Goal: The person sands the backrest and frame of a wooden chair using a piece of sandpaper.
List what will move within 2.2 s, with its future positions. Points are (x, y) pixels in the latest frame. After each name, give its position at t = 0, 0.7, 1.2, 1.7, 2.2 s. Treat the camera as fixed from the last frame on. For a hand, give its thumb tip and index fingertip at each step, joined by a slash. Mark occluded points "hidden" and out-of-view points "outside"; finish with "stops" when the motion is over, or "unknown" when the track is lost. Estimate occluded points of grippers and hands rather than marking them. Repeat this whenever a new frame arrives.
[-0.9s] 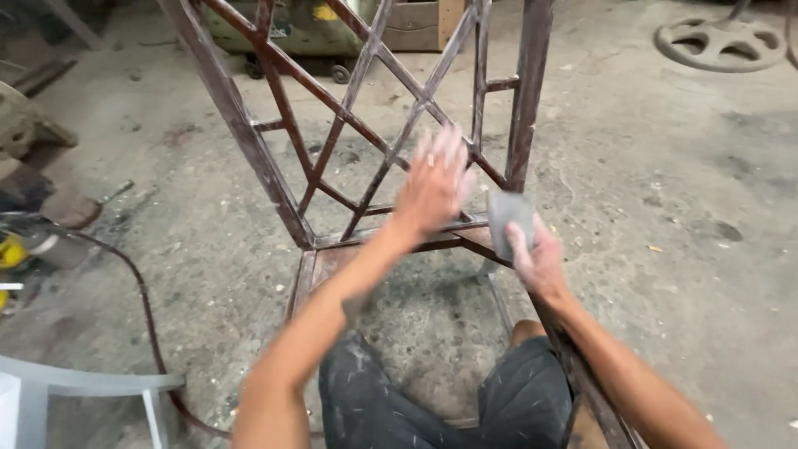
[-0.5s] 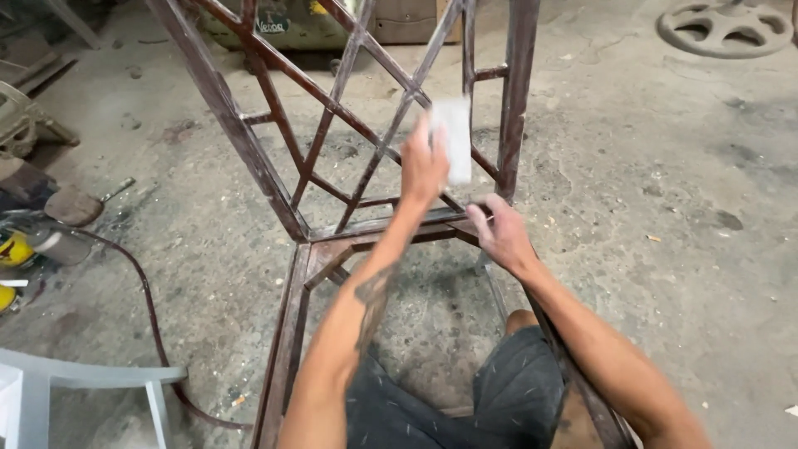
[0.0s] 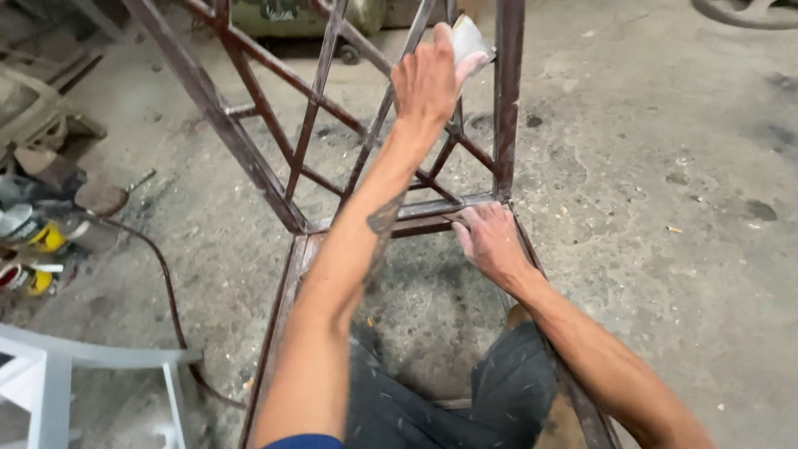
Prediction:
gray piece of sandpaper: (466, 45) (464, 39) (477, 44) (466, 126) (456, 203)
left hand: (483, 61)/(446, 49) (475, 60)/(443, 35) (486, 57)/(456, 21) unknown
right hand: (457, 226)/(465, 222) (462, 230)/(471, 221) (464, 229)/(473, 223) (469, 224)/(476, 217) (454, 179)/(459, 184)

